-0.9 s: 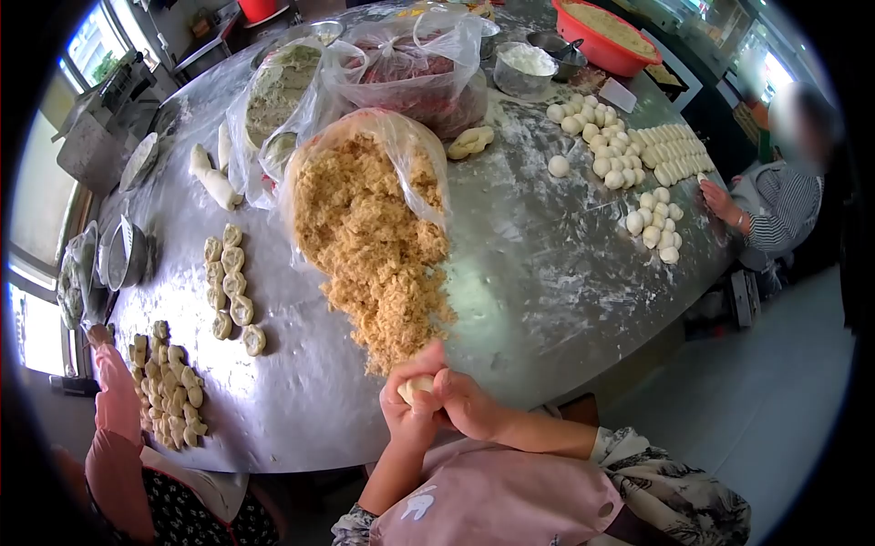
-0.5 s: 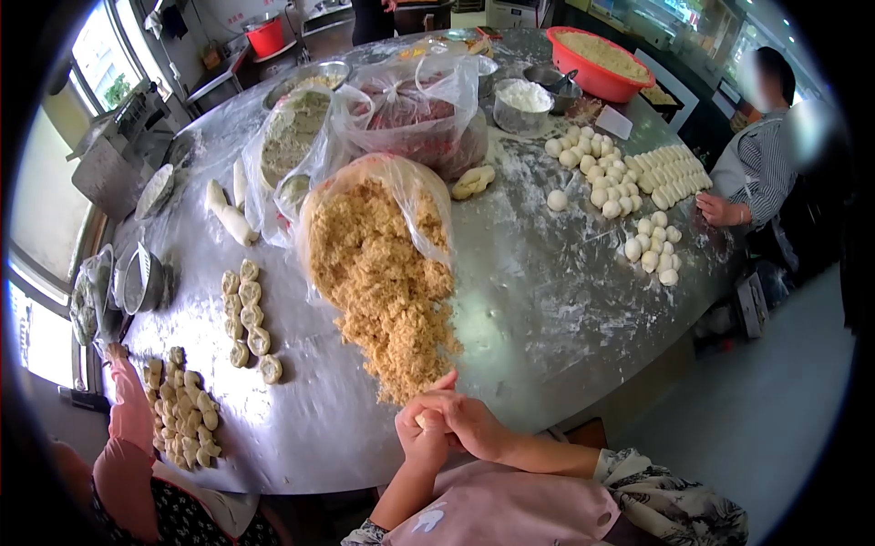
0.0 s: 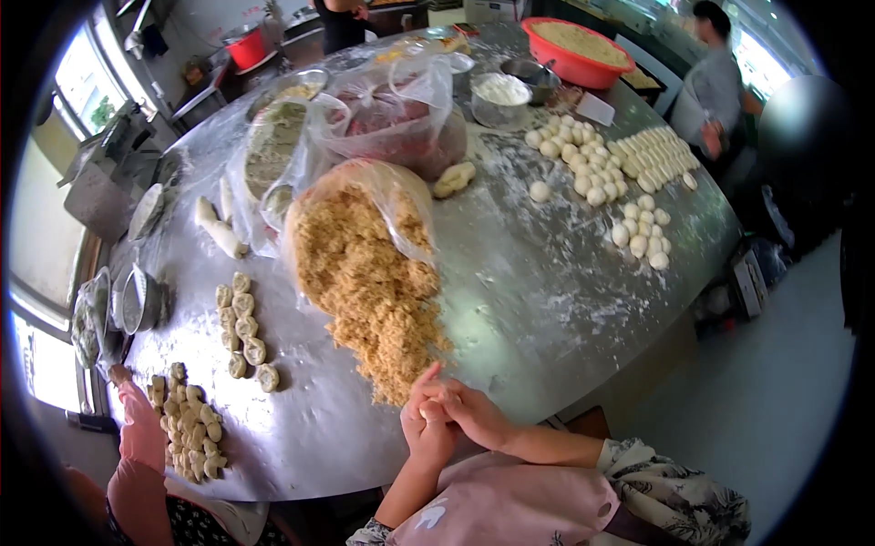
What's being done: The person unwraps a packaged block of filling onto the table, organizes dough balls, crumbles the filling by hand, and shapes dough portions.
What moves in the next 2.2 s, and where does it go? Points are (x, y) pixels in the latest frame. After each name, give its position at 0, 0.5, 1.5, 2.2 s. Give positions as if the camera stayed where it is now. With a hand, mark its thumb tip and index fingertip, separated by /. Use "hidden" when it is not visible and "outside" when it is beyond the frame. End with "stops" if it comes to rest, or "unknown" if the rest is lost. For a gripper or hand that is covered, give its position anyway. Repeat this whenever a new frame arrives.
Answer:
white dough ball: (431, 408) (565, 214) hidden (570, 214)
white dough ball: (540, 192) (540, 192) (541, 188) (562, 198)
left hand: (428, 406)/(446, 384) (388, 391)/(400, 367) (411, 397)/(413, 382) (393, 416)/(396, 403)
right hand: (440, 391)/(426, 397) (548, 214)/(569, 209) (531, 192)/(546, 183) (510, 251)/(524, 216)

